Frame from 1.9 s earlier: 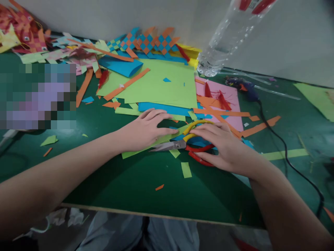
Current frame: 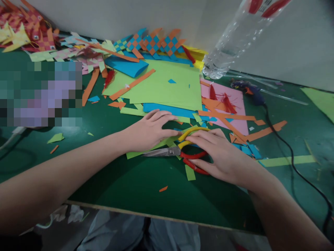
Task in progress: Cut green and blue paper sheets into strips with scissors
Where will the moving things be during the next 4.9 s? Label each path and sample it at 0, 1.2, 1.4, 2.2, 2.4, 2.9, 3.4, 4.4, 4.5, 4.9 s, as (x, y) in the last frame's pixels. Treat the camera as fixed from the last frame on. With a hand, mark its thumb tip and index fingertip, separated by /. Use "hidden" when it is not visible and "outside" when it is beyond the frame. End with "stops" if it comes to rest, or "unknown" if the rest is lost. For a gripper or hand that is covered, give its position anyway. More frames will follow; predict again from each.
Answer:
red and yellow handled scissors: (180, 151) (184, 156) (187, 155) stops
left hand: (166, 134)/(179, 134) (169, 131)/(177, 125) (169, 132)/(177, 125) (169, 133)/(177, 125) stops
right hand: (189, 157)/(181, 144) (192, 164)/(190, 148) (194, 164)/(192, 148) stops

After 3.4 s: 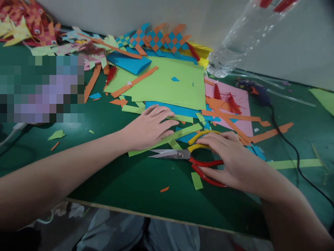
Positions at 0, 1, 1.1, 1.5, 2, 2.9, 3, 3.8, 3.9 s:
red and yellow handled scissors: (189, 154) (189, 154) (189, 154) (190, 154) (189, 154) (189, 155) (188, 155) (172, 156) (171, 156)
right hand: (196, 164)/(195, 150) (196, 164)/(194, 149) (196, 164)/(195, 148) (197, 163)/(196, 149) (197, 163)/(196, 149) (197, 166)/(195, 150) (196, 166)/(194, 150) (180, 166)/(178, 150) (179, 166)/(176, 150)

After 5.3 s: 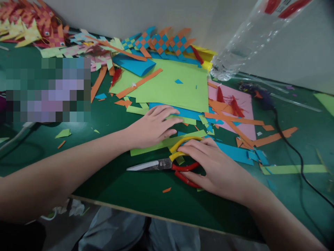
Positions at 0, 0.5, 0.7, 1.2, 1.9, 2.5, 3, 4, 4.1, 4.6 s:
red and yellow handled scissors: (171, 163) (216, 120) (227, 115) (225, 115) (226, 116) (231, 117) stops
long green paper strip: (169, 142) (169, 142) (170, 142) (170, 142) (170, 141) (174, 133) (169, 134) (170, 127) stops
green paper strip: (178, 158) (178, 158) (178, 158) (178, 158) (175, 150) (177, 145) (175, 144) (182, 141) (182, 141) (185, 140)
wide blue paper strip: (229, 151) (229, 151) (229, 151) (229, 151) (229, 151) (229, 151) (229, 151) (229, 151) (229, 151) (206, 141)
left hand: (175, 130)/(181, 122) (166, 120)/(169, 111) (171, 140)/(176, 122) (171, 151)/(169, 137) (169, 147)/(171, 138) (171, 140)/(173, 137) (169, 141)/(172, 131) (160, 126)/(171, 126) (163, 127)/(171, 126) (166, 127)/(166, 126)
right hand: (181, 169)/(176, 155) (218, 132)/(222, 123) (227, 125)/(235, 117) (224, 127)/(235, 115) (225, 127)/(233, 113) (234, 126)/(234, 108) (196, 168)/(185, 151) (203, 156)/(207, 159) (203, 155)/(204, 155) (200, 157)/(195, 147)

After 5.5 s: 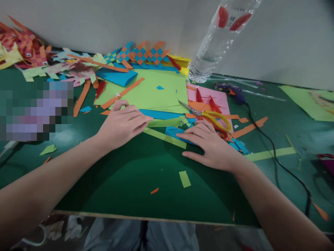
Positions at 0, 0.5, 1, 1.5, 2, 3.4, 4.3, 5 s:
long green paper strip: (155, 123) (158, 128) (161, 131) (154, 123) (151, 118) (155, 124) (154, 128) (158, 128)
wide blue paper strip: (182, 135) (199, 140) (199, 140) (199, 140) (199, 140) (199, 140) (199, 140) (194, 140)
left hand: (148, 120)/(151, 122) (150, 124)/(154, 126) (153, 128)/(159, 129) (148, 119)/(150, 122) (145, 116)/(145, 120) (150, 128)/(154, 125) (151, 129)/(151, 127) (149, 136)/(160, 133)
right hand: (183, 152)/(177, 137) (188, 136)/(193, 125) (191, 132)/(190, 127) (209, 117)/(209, 117) (265, 105)/(263, 109) (228, 110)/(243, 101) (204, 124)/(199, 123) (186, 145)/(184, 136)

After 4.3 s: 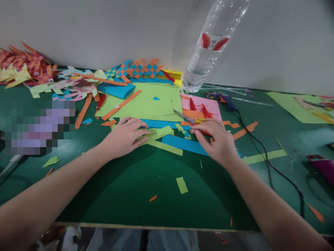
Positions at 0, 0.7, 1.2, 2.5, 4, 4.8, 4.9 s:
long green paper strip: (151, 136) (155, 137) (154, 137) (107, 144) (133, 141) stops
green paper strip: (162, 146) (160, 150) (158, 154) stops
wide blue paper strip: (192, 146) (189, 147) (191, 149) (189, 154) (173, 130) stops
left hand: (148, 137)/(148, 135) (147, 145)/(157, 141) (147, 141)/(153, 142) (153, 145)/(163, 142) (148, 131)/(143, 121) (145, 125)/(144, 128) (144, 123)/(141, 126)
right hand: (196, 131)/(192, 131) (182, 151)/(180, 143) (184, 147)/(184, 147) (186, 142)/(183, 144) (193, 132)/(191, 130) (192, 134)/(190, 133) (192, 134)/(190, 133)

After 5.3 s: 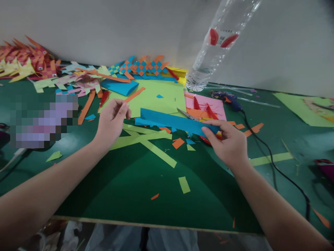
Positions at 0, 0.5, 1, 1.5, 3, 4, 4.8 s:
green paper strip: (159, 153) (159, 153) (159, 153) (159, 153) (159, 153) (158, 162) (156, 159)
wide blue paper strip: (180, 123) (189, 114) (191, 112) (198, 119) (181, 148) (177, 144) (174, 138)
left hand: (127, 104)/(128, 111) (142, 116)/(137, 130) (146, 122)/(144, 127) (143, 118)/(141, 125) (154, 137)/(165, 137) (161, 151)/(169, 134) (155, 138)/(162, 124)
right hand: (203, 128)/(201, 125) (209, 124)/(209, 119) (212, 122)/(213, 117) (209, 124)/(209, 119) (201, 134)/(193, 134) (191, 140)/(185, 135) (187, 147)/(187, 128)

